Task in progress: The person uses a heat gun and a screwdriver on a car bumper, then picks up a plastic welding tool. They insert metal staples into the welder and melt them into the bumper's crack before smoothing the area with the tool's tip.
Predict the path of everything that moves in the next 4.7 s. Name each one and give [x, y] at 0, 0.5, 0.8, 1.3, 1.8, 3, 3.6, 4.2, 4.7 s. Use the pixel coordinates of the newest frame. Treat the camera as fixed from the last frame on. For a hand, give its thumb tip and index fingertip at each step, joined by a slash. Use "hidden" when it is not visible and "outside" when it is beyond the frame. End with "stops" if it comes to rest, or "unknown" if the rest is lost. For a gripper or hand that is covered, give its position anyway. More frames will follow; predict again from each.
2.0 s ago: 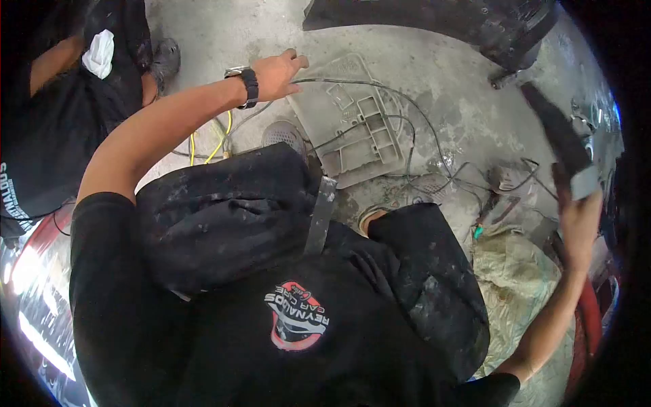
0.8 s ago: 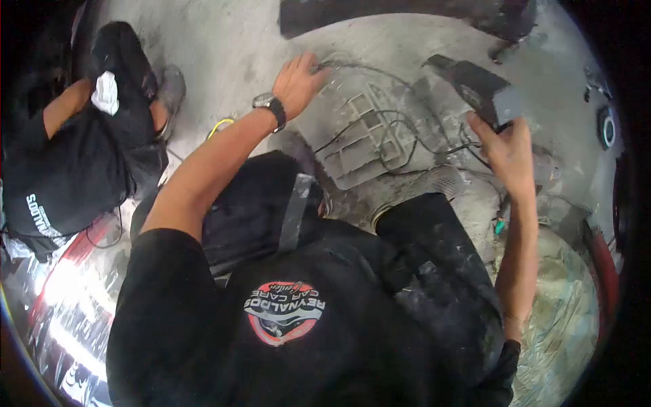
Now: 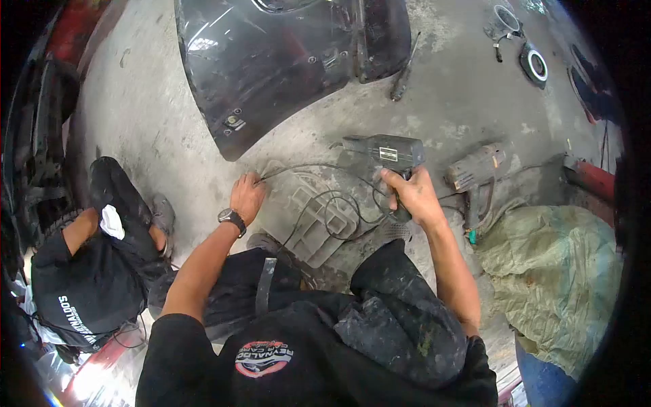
dark gray plastic welding gun: [393, 154] [421, 152] [431, 151] [419, 153] [410, 156] [402, 171] [399, 169] [407, 185] [401, 184]
left hand: [265, 191]/[264, 187] [261, 191]/[259, 188] [260, 191]/[258, 188] [261, 195]/[260, 192] [259, 203]/[257, 197] [246, 163]/[260, 151] [252, 161]/[258, 154] [257, 170]/[264, 155] [262, 171]/[268, 154]
right hand: [383, 172]/[386, 179] [413, 166]/[401, 166] [422, 166]/[409, 165] [412, 168]/[401, 171] [401, 173]/[394, 174] [400, 191]/[387, 188] [396, 193]/[381, 189] [391, 227]/[387, 198] [393, 225]/[381, 193]

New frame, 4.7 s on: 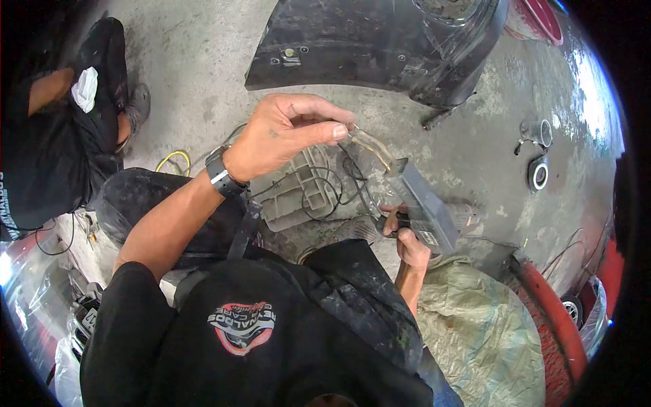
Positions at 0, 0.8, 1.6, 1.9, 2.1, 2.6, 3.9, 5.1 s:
dark gray plastic welding gun: [423, 207] [421, 204] [419, 198] [427, 203] [447, 209] [463, 230] [462, 222] [457, 216]
small metal staple: [351, 129] [353, 128] [355, 127] hidden hidden hidden [427, 117] [417, 111]
left hand: [341, 132]/[350, 119] [343, 131]/[350, 121] [348, 130]/[350, 123] [326, 103]/[333, 102] [330, 124]/[328, 121] [364, 125]/[361, 122] [421, 113]/[425, 111] [403, 116]/[417, 86]
right hand: [403, 236]/[399, 203] [402, 233]/[391, 210] [402, 228]/[388, 203] [409, 227]/[397, 202] [431, 224]/[418, 203] [452, 240]/[439, 225] [453, 236]/[438, 218] [424, 238]/[423, 203]

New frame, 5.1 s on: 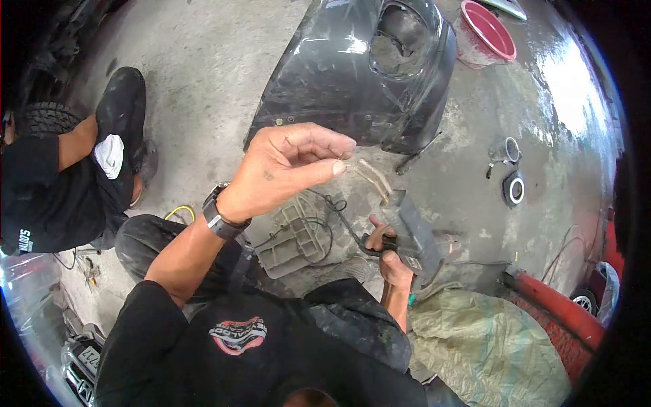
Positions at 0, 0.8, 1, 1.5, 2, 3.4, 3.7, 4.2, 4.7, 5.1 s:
dark gray plastic welding gun: [413, 234] [422, 242] [423, 242] [425, 245] [425, 245] [428, 251] [413, 260] [409, 262] [396, 254] [420, 232]
small metal staple: [349, 163] [367, 175] [370, 182] [373, 186] [381, 191] [387, 176] [385, 172] [380, 158] hidden hidden
left hand: [339, 168]/[348, 147] [359, 185]/[371, 156] [358, 191]/[375, 161] [364, 196]/[381, 165] [374, 198]/[389, 167] [373, 188]/[388, 153] [362, 185]/[379, 149] [363, 175]/[379, 157] [345, 189]/[354, 160] [313, 171]/[315, 160]
right hand: [387, 255]/[385, 230] [397, 263]/[393, 237] [400, 267]/[390, 237] [404, 272]/[395, 243] [410, 273]/[397, 247] [399, 269]/[396, 244] [381, 264]/[398, 249] [387, 263]/[406, 250] [383, 259]/[386, 252] [390, 239]/[401, 232]

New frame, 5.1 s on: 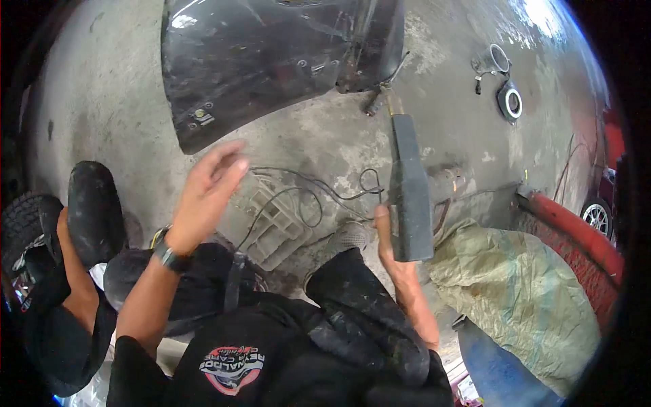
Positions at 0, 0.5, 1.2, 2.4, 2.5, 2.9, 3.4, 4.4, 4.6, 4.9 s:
dark gray plastic welding gun: [412, 193] [448, 199] [443, 166] [326, 116] [328, 115] [336, 113] [335, 113] [329, 116] stops
left hand: [244, 166]/[247, 146] [282, 150]/[281, 130] [335, 267]/[342, 231] [296, 239]/[307, 201] [295, 237]/[306, 200] [298, 233]/[308, 194] stops
right hand: [375, 212]/[388, 198] [420, 203]/[425, 191] [411, 183]/[420, 168] [306, 120]/[319, 118] [310, 121]/[323, 119] [315, 124]/[331, 115] [315, 121]/[327, 115] stops

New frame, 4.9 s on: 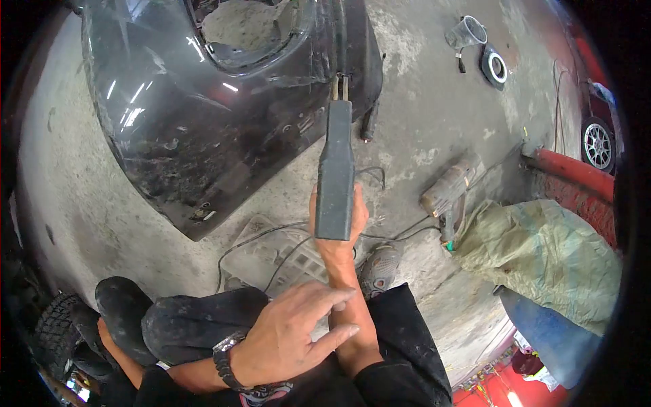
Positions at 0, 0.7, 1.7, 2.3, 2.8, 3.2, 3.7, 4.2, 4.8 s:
dark gray plastic welding gun: [336, 175] [334, 174] [334, 172] [334, 175] [337, 172] [337, 171] [340, 163] [410, 226] [544, 402]
left hand: [352, 330]/[351, 294] [348, 332]/[348, 297] [345, 331]/[348, 294] [347, 319]/[350, 285] [352, 328]/[355, 294] [349, 335]/[350, 298] [349, 336]/[349, 298] [356, 354]/[342, 330] outside
right hand: [320, 189]/[333, 181] [321, 187]/[332, 181] [321, 197]/[335, 184] [322, 199]/[339, 181] [320, 198]/[336, 184] [324, 189]/[337, 181] [330, 184]/[336, 180] [356, 149]/[371, 148] [510, 138]/[515, 119]

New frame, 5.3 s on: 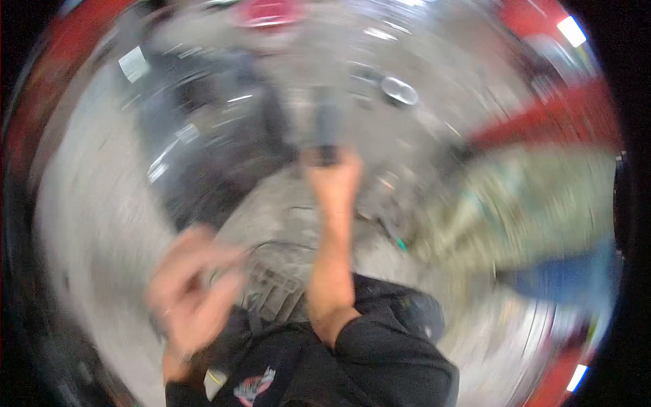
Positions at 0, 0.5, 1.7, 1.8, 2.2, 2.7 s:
dark gray plastic welding gun: [327, 127] [353, 187] [298, 233] [298, 233] [319, 224] [308, 226]
left hand: [236, 273]/[234, 256] [273, 248]/[275, 237] [124, 211]/[126, 190] [114, 206]/[121, 188] [69, 341]/[32, 274] [152, 156]/[164, 169]
right hand: [307, 162]/[322, 146] [321, 202]/[336, 186] [313, 245]/[321, 231] [312, 246]/[321, 232] [334, 238]/[342, 227] [278, 140]/[290, 132]

